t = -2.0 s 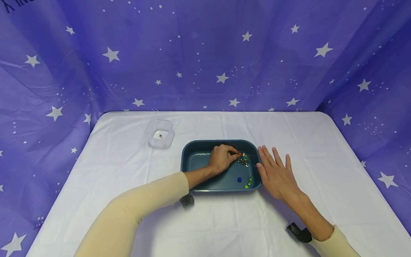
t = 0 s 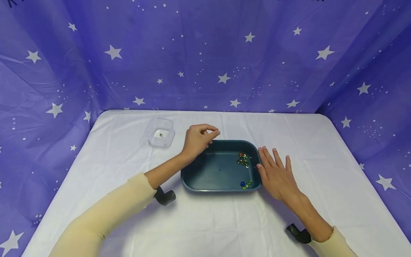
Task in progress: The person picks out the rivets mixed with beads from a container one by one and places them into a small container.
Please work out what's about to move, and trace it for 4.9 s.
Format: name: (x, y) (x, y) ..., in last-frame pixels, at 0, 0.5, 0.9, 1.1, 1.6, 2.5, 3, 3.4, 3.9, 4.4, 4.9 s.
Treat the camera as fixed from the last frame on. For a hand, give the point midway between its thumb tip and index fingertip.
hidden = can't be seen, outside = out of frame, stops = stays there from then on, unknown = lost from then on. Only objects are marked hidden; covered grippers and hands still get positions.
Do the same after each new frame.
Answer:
small silver rivet: (219, 132) (166, 124) (161, 125) (159, 129) (156, 137) stops
left hand: (218, 131) (165, 123) (159, 123) (165, 121) (211, 133) (246, 166) (248, 165) (248, 165) (247, 166) stops

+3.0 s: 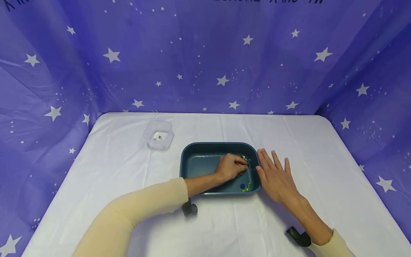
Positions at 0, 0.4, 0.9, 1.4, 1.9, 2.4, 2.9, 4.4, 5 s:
small silver rivet: hidden hidden hidden hidden (248, 171) (247, 164) (230, 149) (159, 128) (157, 129)
left hand: (247, 167) (247, 167) (247, 168) (248, 170) (248, 171) (246, 164) (230, 149) (157, 126) (155, 127)

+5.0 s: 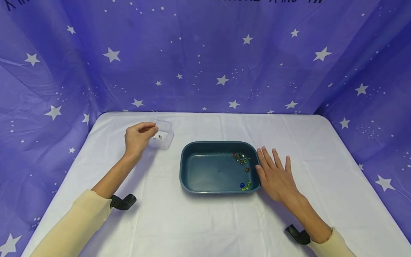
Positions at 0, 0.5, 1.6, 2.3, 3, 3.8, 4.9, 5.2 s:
left hand: (155, 126) (178, 129) (239, 154) (241, 152) (241, 156) (241, 155) (242, 158) (241, 158)

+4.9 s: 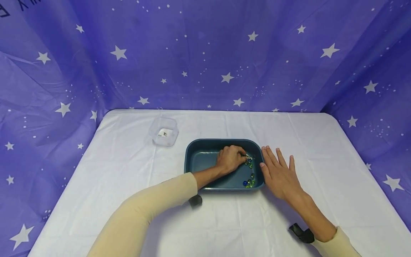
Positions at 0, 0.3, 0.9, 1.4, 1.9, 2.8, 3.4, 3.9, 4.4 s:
small silver rivet: hidden hidden (246, 156) (246, 150) (241, 139) (180, 122) (164, 122) hidden hidden
left hand: (246, 156) (245, 156) (246, 155) (246, 148) (241, 138) (179, 121) (162, 120) (164, 119) (196, 126)

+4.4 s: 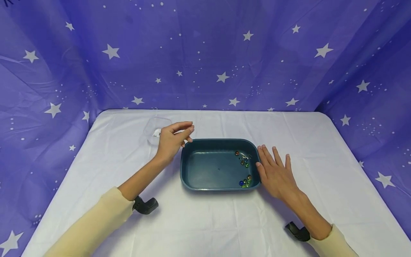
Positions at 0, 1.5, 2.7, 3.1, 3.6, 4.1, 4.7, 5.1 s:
small silver rivet: hidden hidden hidden hidden hidden (242, 152) (237, 141) (210, 128)
left hand: (192, 126) (240, 158) (242, 159) (241, 160) (241, 162) (241, 151) (236, 142) (209, 129)

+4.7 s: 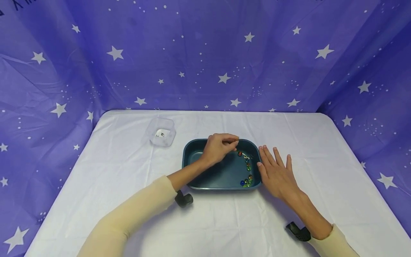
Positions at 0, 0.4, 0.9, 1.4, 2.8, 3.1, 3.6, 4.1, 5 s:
small silver rivet: (238, 141) (212, 128) (160, 121) (159, 122) hidden hidden hidden hidden hidden
left hand: (237, 142) (211, 128) (159, 120) (158, 120) (244, 156) (245, 157) (246, 156) (247, 157) (248, 153)

